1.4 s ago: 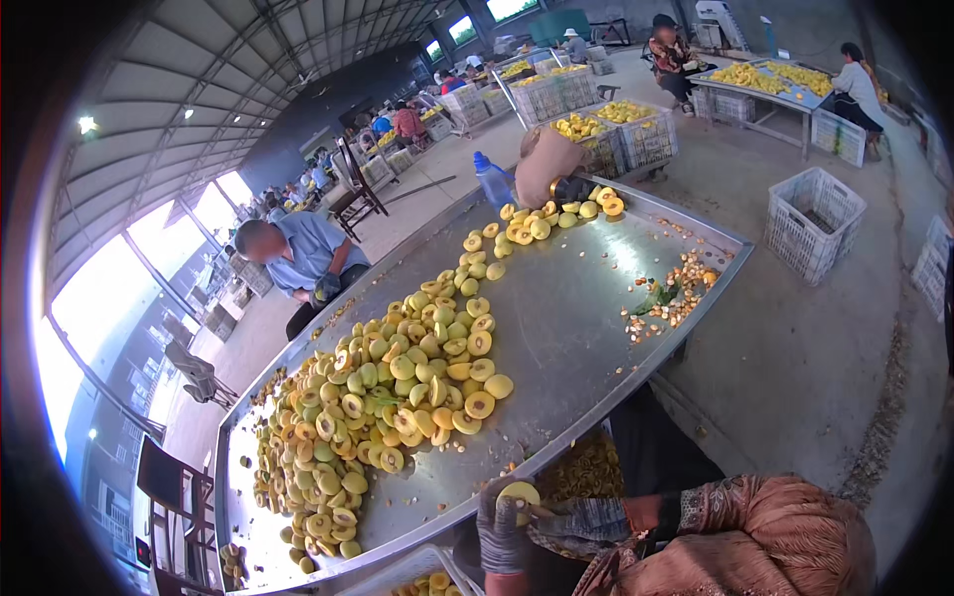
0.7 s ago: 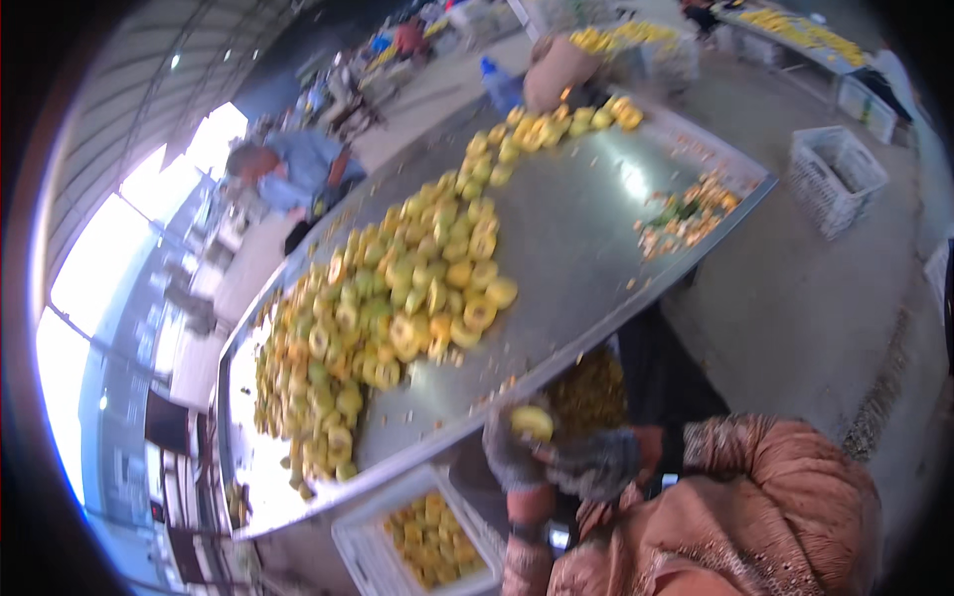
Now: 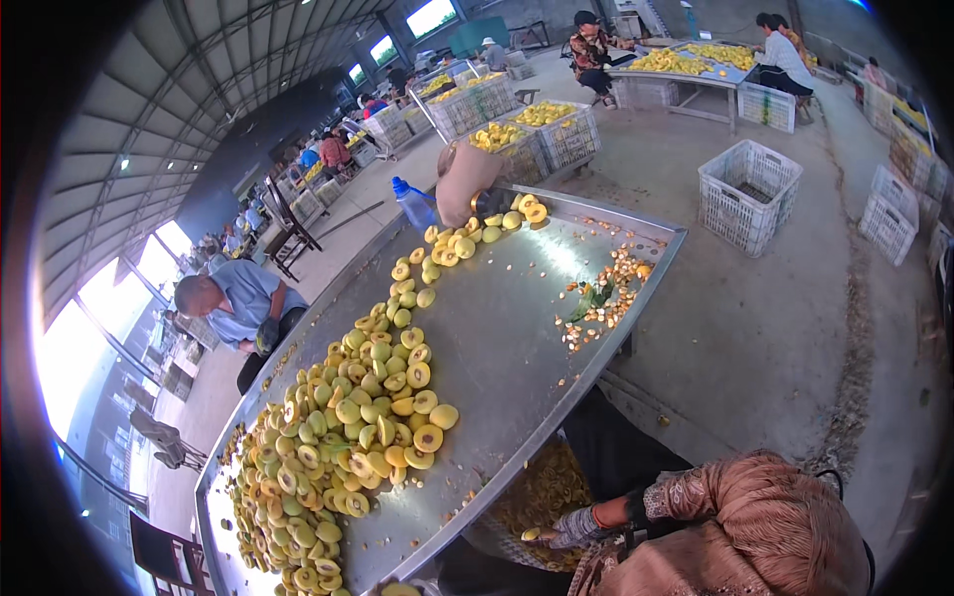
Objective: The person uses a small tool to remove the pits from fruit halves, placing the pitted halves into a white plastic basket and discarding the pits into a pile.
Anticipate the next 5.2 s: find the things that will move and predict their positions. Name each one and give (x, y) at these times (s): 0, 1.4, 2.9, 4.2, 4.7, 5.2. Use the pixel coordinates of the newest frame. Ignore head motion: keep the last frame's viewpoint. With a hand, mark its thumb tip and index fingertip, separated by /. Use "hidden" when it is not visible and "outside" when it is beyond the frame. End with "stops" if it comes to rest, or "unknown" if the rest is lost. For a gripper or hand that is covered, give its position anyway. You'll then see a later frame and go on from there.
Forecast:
small pitting tool with wooden handle: (546, 535) (525, 516) (513, 536) (506, 546) (509, 555) (528, 562)
yellow-green peach half: (419, 457) (436, 490) (482, 536) (472, 547) (484, 556) (497, 560)
left hand: (393, 563)/(368, 563) (444, 498)/(419, 482) (489, 534)/(466, 531) (436, 561)/(452, 531) (465, 552)/(466, 538) (494, 550)/(481, 536)
right hand: (542, 551)/(544, 554) (546, 533)/(548, 535) (538, 555)/(514, 553) (518, 561)/(502, 553) (520, 568)/(494, 558) (565, 573)/(550, 575)

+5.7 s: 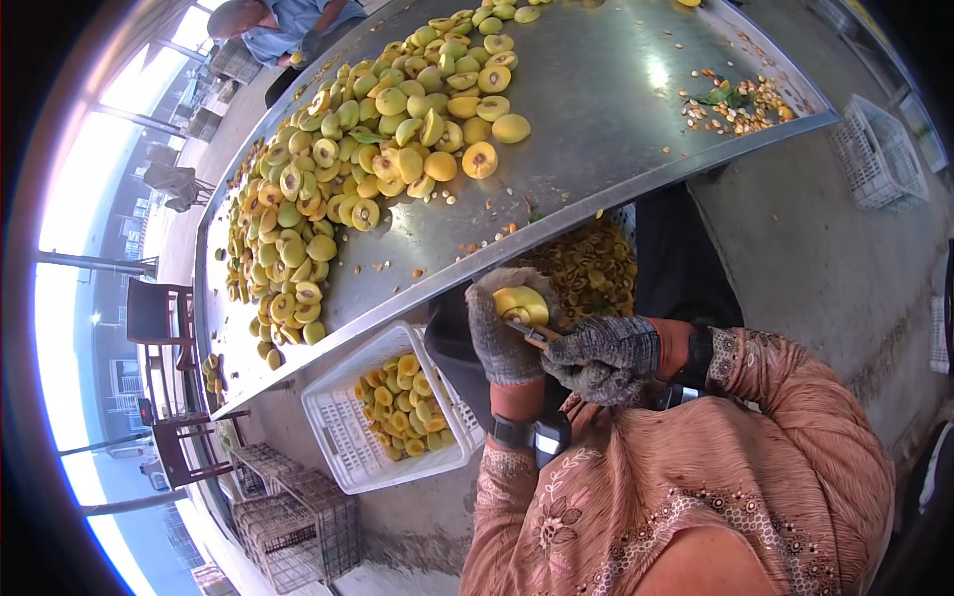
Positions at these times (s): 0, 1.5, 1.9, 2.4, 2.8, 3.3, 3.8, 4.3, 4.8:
small pitting tool with wooden handle: (538, 335) hidden (528, 298) (530, 311) (538, 318) (546, 325) (538, 318) (517, 324) (572, 328)
yellow peach half: hidden (434, 203) (483, 271) (506, 285) (513, 295) (527, 304) (517, 285) (487, 314) (392, 360)
left hand: (485, 296)/(512, 279) (442, 201)/(433, 190) (439, 269)/(464, 250) (461, 283)/(494, 266) (476, 289)/(505, 274) (487, 280)/(535, 273) (460, 282)/(507, 258) (435, 325)/(473, 286) (376, 357)/(374, 338)
right hand: (573, 360)/(553, 376) (615, 327)/(586, 301) (545, 336)/(536, 342) (554, 367)/(532, 347) (549, 361)/(520, 334) (555, 357)/(518, 330) (568, 336)/(554, 355) (554, 360)/(522, 352) (587, 345)/(566, 330)

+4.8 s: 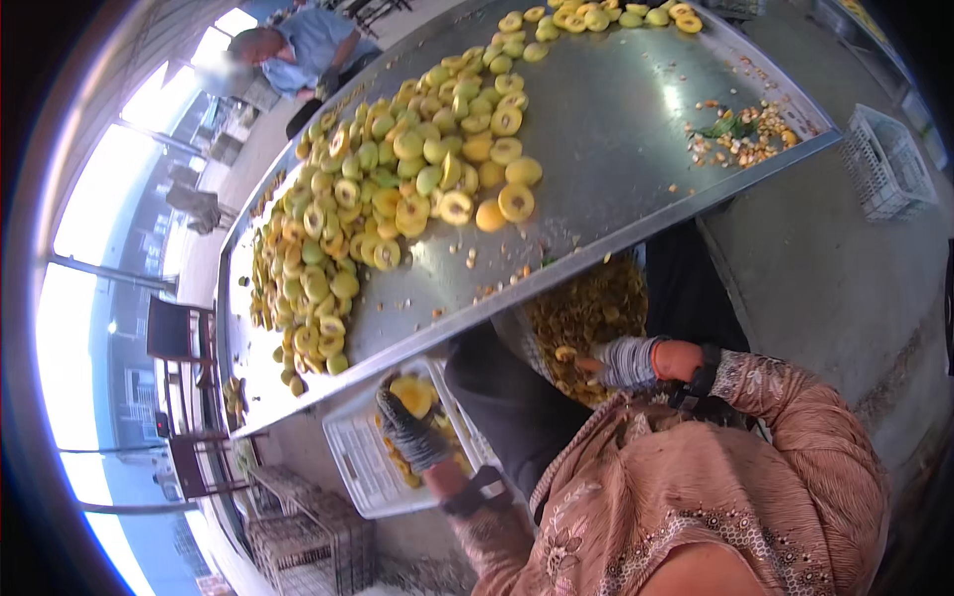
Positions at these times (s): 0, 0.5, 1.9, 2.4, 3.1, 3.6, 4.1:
small pitting tool with wooden handle: (584, 364) (610, 336) (547, 357) (546, 376) (523, 365) (607, 332) (620, 292)
orange-yellow peach half: (490, 215) (485, 217) (514, 337) (517, 344) (473, 341) hidden hidden
orange-yellow peach half: (516, 203) (516, 203) (516, 203) (516, 203) (516, 203) (516, 203) (534, 215)
left hand: (396, 393)/(395, 375) (494, 235)/(478, 198) (479, 328)/(502, 308) (479, 324)/(515, 309) (465, 338)/(458, 325) (426, 299)/(391, 277) (541, 218)/(525, 208)
right hand: (599, 380)/(578, 366) (613, 356)/(603, 333) (564, 405)/(550, 395) (577, 386)/(563, 402) (544, 379)/(523, 359) (611, 354)/(609, 339) (621, 330)/(617, 325)

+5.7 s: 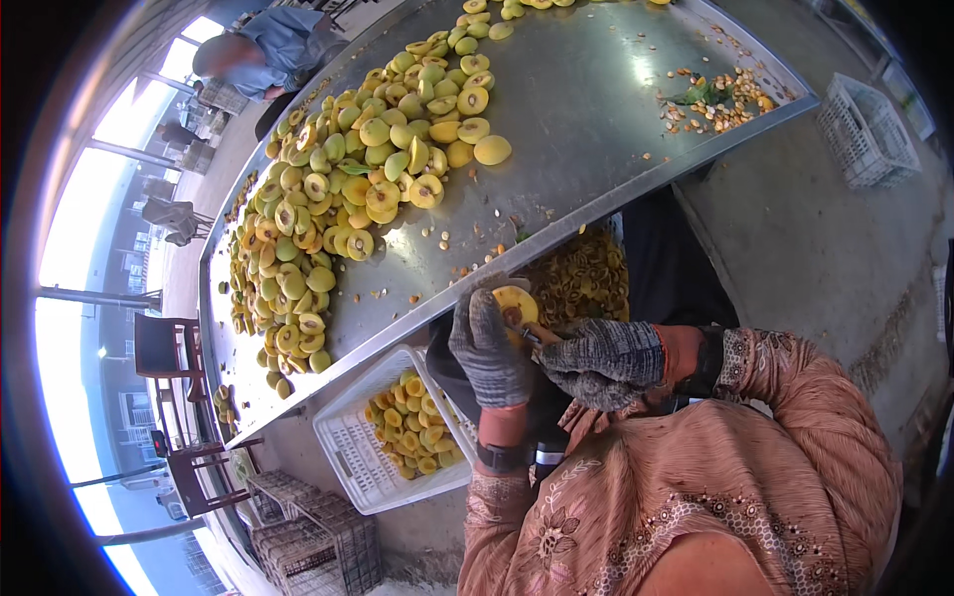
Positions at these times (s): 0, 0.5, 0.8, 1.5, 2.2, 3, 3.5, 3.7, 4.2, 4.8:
small pitting tool with wooden handle: (540, 335) (541, 347) (564, 344) (593, 291) (523, 298) (529, 341) (523, 352) (523, 348) (551, 342) (575, 294)
orange-yellow peach half: (513, 310) (528, 317) (438, 349) hidden hidden hidden hidden hidden hidden hidden
yellow peach half: (426, 191) (426, 191) (426, 191) (430, 199) (487, 292) (498, 317) (504, 322) (513, 315) (423, 347) hidden
left hand: (508, 301)/(500, 286) (476, 297)/(528, 284) (454, 346)/(422, 329) (439, 204)/(413, 190) (469, 284)/(469, 269) (462, 312)/(481, 302) (463, 302)/(497, 288) (459, 297)/(507, 284) (383, 349)/(414, 320) (344, 270)/(317, 266)
right hand: (565, 332)/(544, 355) (562, 355)/(563, 386) (572, 354)/(579, 372) (600, 306)/(611, 329) (532, 338)/(537, 353) (553, 381)/(543, 380) (551, 363)/(546, 391) (552, 366)/(559, 398) (562, 350)/(576, 367) (582, 314)/(602, 336)

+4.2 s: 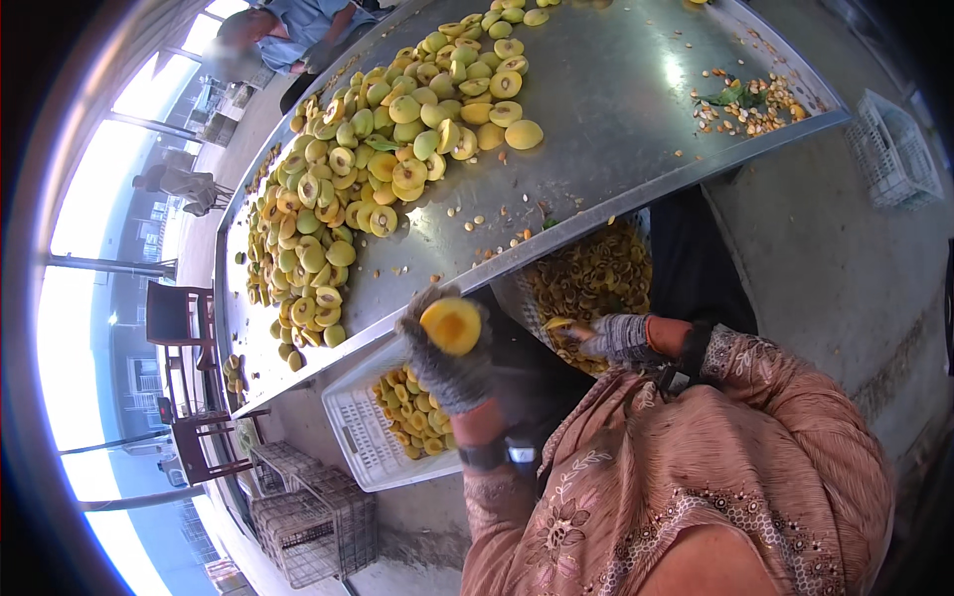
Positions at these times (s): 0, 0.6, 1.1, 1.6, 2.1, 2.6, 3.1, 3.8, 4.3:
small pitting tool with wooden handle: (575, 331) (602, 284) (585, 280) (550, 308) (561, 326) (558, 339) (558, 331) (559, 331) (601, 298)
yellow-green peach half: hidden hidden (451, 222) (499, 293) (520, 307) (517, 321) (530, 315) (544, 297) (416, 379)
left hand: (408, 324)/(441, 297) (370, 242)/(342, 237) (453, 225)/(438, 217) (497, 282)/(480, 272) (505, 295)/(496, 296) (500, 321)/(486, 316) (504, 296)/(522, 277) (492, 293)/(523, 266) (412, 375)/(385, 366)
right hand: (586, 339)/(598, 358) (608, 305)/(625, 329) (588, 300)/(582, 301) (556, 332)/(557, 337) (574, 364)/(550, 340) (564, 367)/(540, 344) (563, 361)/(547, 345) (583, 349)/(579, 385) (609, 326)/(606, 323)

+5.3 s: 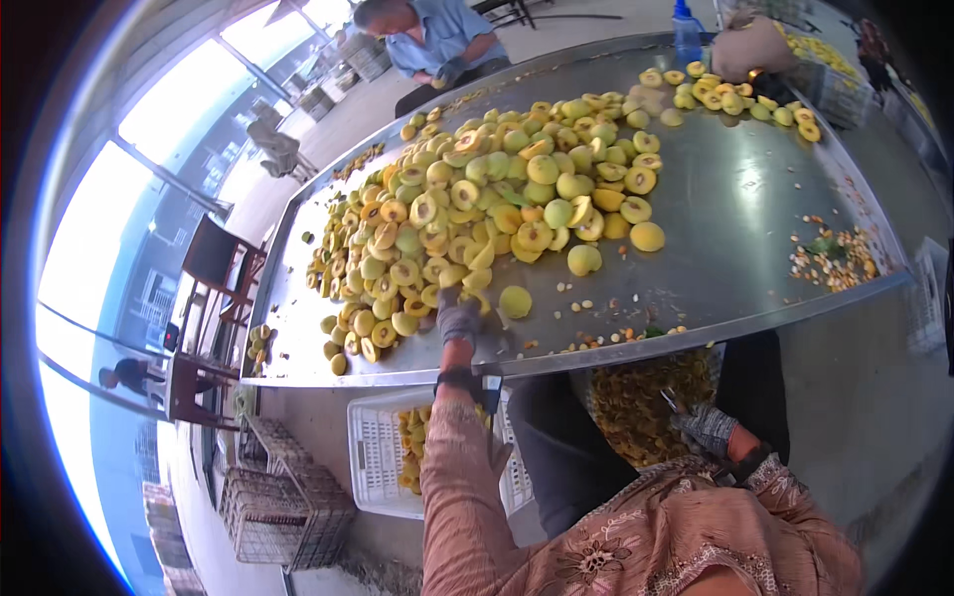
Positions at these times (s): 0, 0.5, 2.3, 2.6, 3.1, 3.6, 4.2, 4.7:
small pitting tool with wooden handle: (675, 404) (626, 411) (619, 430) (623, 430) (621, 435) (625, 442) (632, 444) (633, 439)
yellow peach half: hidden (557, 362) (606, 404) (605, 404) (609, 422) (624, 420) (643, 426) (639, 409)
left hand: (476, 294)/(461, 290) (546, 356)/(535, 344) (576, 395)/(596, 377) (572, 408)/(587, 382) (585, 394)/(613, 382) (597, 400)/(621, 386) (612, 402)/(646, 392) (602, 392)/(634, 378)
right hand: (677, 421)/(681, 434) (629, 436)/(625, 435) (609, 460)/(595, 434) (623, 460)/(604, 437) (617, 463)/(603, 439) (644, 440)/(636, 446) (650, 463)/(632, 476) (647, 484)/(629, 468)

